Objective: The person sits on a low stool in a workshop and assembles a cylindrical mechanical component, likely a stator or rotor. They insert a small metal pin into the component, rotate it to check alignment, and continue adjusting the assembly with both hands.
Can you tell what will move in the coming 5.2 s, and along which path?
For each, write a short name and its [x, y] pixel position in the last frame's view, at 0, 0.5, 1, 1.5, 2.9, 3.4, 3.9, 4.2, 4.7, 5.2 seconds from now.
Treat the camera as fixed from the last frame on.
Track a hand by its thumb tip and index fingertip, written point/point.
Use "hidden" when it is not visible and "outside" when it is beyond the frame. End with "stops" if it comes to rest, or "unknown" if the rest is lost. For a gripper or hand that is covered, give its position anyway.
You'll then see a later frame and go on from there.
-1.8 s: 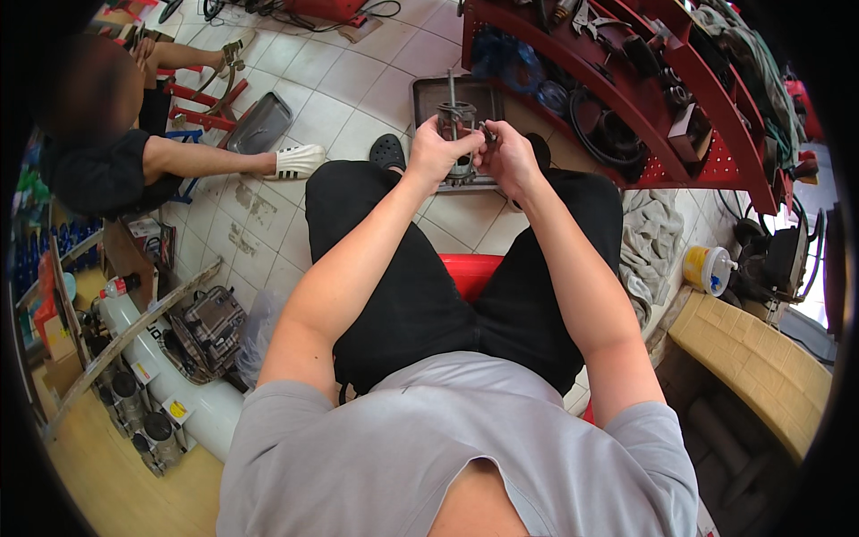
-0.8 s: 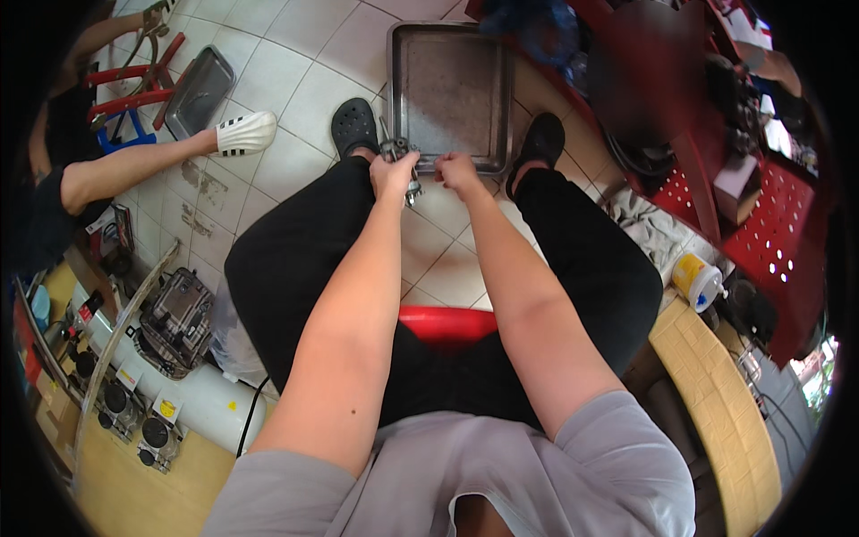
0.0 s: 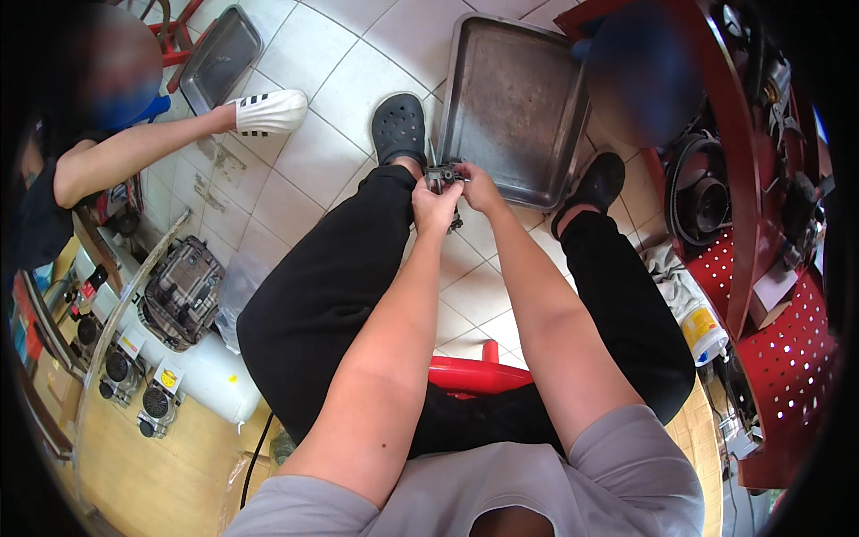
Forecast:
cylindrical metal assembly with sprocket: [444, 188] [559, 144] [551, 398] [551, 332] [550, 358] [561, 376] [543, 361] [548, 356] [563, 376] [523, 469]
small steel bolt with nut: [460, 173] hidden hidden hidden hidden hidden hidden hidden hidden [534, 506]
left hand: [461, 181]/[447, 183] [592, 114]/[583, 113] [558, 392]/[596, 353] [506, 288]/[504, 229] [554, 371]/[601, 318] [449, 225]/[412, 156] [554, 367]/[590, 330] [549, 351]/[590, 314] [544, 358]/[589, 307] [561, 439]/[587, 435]
right hand: [452, 182]/[452, 170] [610, 119]/[594, 107] [592, 438]/[596, 405] [573, 335]/[589, 335] [570, 377]/[587, 370] [581, 381]/[594, 370] [571, 385]/[587, 375] [571, 384]/[586, 374] [577, 382]/[592, 372] [530, 500]/[539, 512]

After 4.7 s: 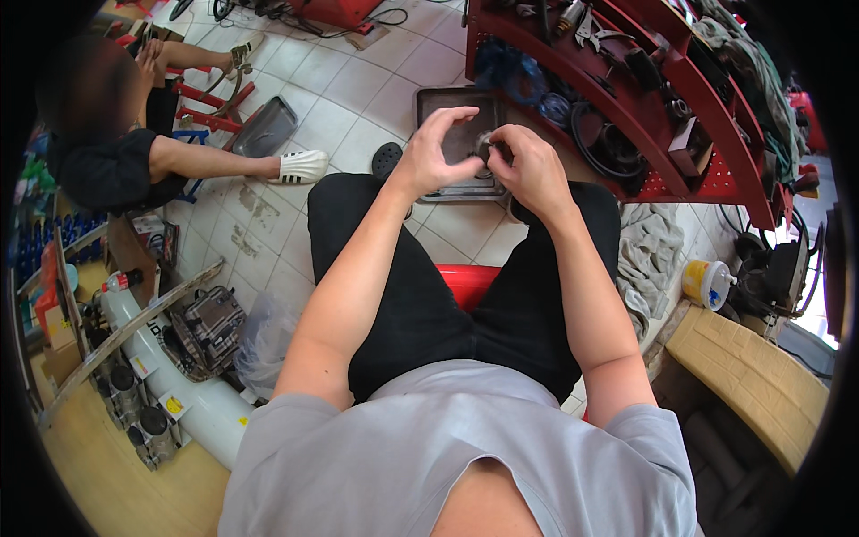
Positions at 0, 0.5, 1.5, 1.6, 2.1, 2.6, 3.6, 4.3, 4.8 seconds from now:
cylindrical metal assembly with sprocket: [486, 152] [477, 171] [527, 401] [522, 397] [506, 376] [498, 355] [488, 370] stops
small steel bolt with nut: hidden [492, 170] [555, 449] [550, 445] [520, 428] [517, 429] [510, 415] [511, 440] [512, 438]
left hand: [478, 161]/[471, 109] [510, 184]/[503, 142] [556, 427]/[568, 390] [547, 424]/[558, 393] [532, 401]/[533, 373] [516, 369]/[514, 345] [516, 383]/[506, 360] [519, 386]/[511, 360] [517, 387]/[511, 366]
right hand: [496, 152]/[499, 141] [494, 183]/[495, 164] [561, 450]/[564, 450] [553, 447]/[548, 442] [532, 429]/[529, 425] [523, 431]/[521, 429] [522, 419]/[528, 415] [517, 439]/[531, 442] [528, 437]/[532, 442]

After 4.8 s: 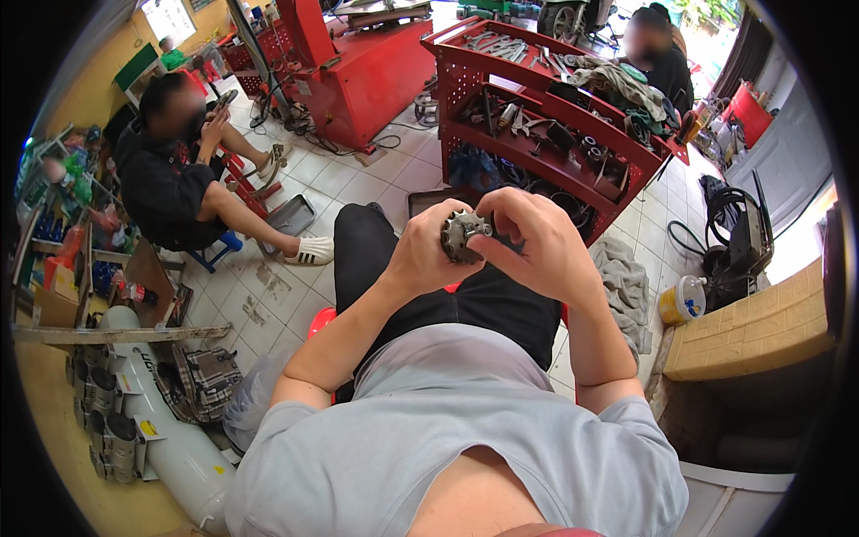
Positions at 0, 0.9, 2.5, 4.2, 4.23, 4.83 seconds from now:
left hand: [485, 255]/[471, 221] [480, 251]/[467, 217] [477, 242]/[465, 205] stops

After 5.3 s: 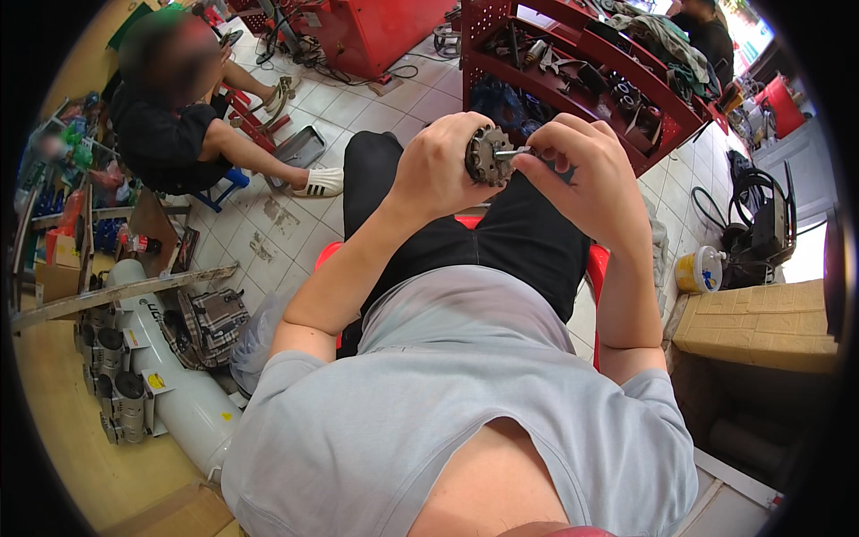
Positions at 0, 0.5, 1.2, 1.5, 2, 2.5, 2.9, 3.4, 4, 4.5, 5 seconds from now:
cylindrical metal assembly with sprocket: [487, 156] [487, 155] [467, 141] [477, 144] [480, 152] [505, 168] [494, 180] [494, 169] [508, 151] [514, 159] [511, 162]
small steel bolt with nut: [515, 152] [517, 154] [472, 106] [476, 124] [470, 134] [507, 108] [485, 126] [485, 126] [500, 133] [504, 154] [497, 163]
left hand: [500, 173]/[491, 132] [500, 174]/[491, 132] [504, 160]/[493, 130] [513, 178]/[499, 122] [515, 199]/[508, 119] [458, 107]/[482, 81] [463, 109]/[496, 103] [478, 123]/[495, 106] [492, 145]/[496, 109] [507, 173]/[513, 135] [507, 182]/[508, 141]
right hand: [526, 169]/[534, 149] [522, 169]/[531, 147] [502, 185]/[516, 94] [466, 197]/[492, 90] [472, 191]/[490, 93] [480, 182]/[474, 152] [472, 205]/[462, 171] [468, 195]/[467, 154] [475, 179]/[487, 126] [481, 185]/[492, 124] [486, 183]/[493, 123]

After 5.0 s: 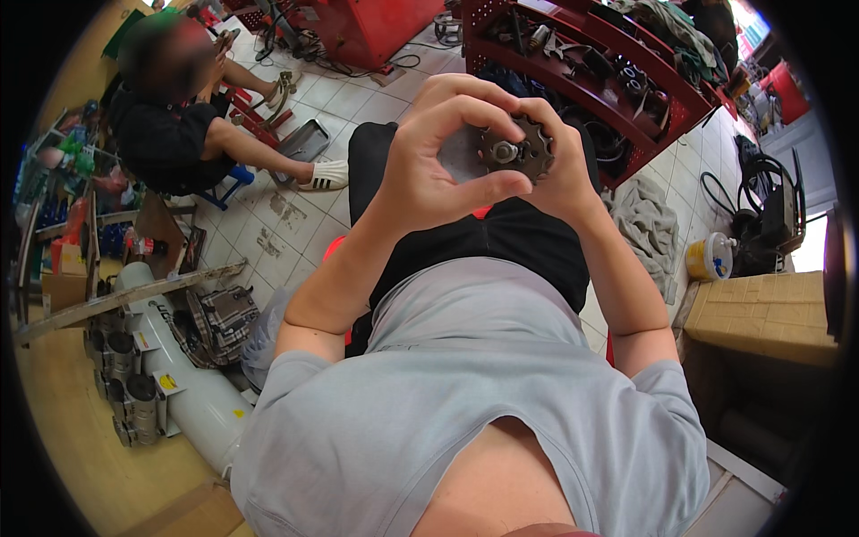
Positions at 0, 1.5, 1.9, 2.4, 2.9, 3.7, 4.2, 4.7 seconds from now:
cylindrical metal assembly with sprocket: [519, 149] [530, 145] [541, 150] [544, 151] [544, 154] [549, 160] stops
small steel bolt with nut: [506, 152] [507, 148] [524, 167] [529, 170] [542, 179] [545, 192] [547, 189] [549, 186]
left hand: [517, 172]/[516, 128] [513, 177]/[512, 129] [522, 191]/[524, 151] [531, 193]/[528, 151] [531, 196]/[525, 160] [534, 205]/[541, 166] unknown
right hand: [494, 172]/[499, 109] [505, 162]/[511, 102] [503, 165]/[511, 108] [501, 168]/[514, 112] [497, 173]/[517, 113] stops

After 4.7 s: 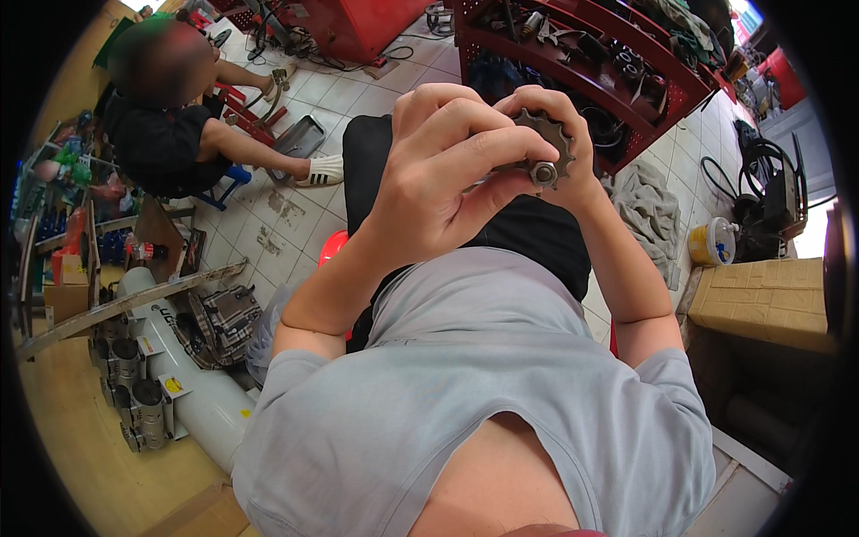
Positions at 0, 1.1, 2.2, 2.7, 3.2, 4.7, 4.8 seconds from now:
cylindrical metal assembly with sprocket: [545, 146] [510, 134] [513, 120] [520, 117] stops
small steel bolt with nut: [544, 172] [488, 140] [480, 116] [489, 111] stops
left hand: [532, 185]/[530, 147] [502, 154]/[475, 76] [477, 127]/[475, 100] [479, 121]/[476, 92] [476, 117]/[467, 101] [462, 120]/[456, 104] [465, 119]/[459, 99]
right hand: [488, 167]/[509, 104] [490, 164]/[486, 102] [503, 139]/[507, 95] [509, 135]/[510, 89] stops

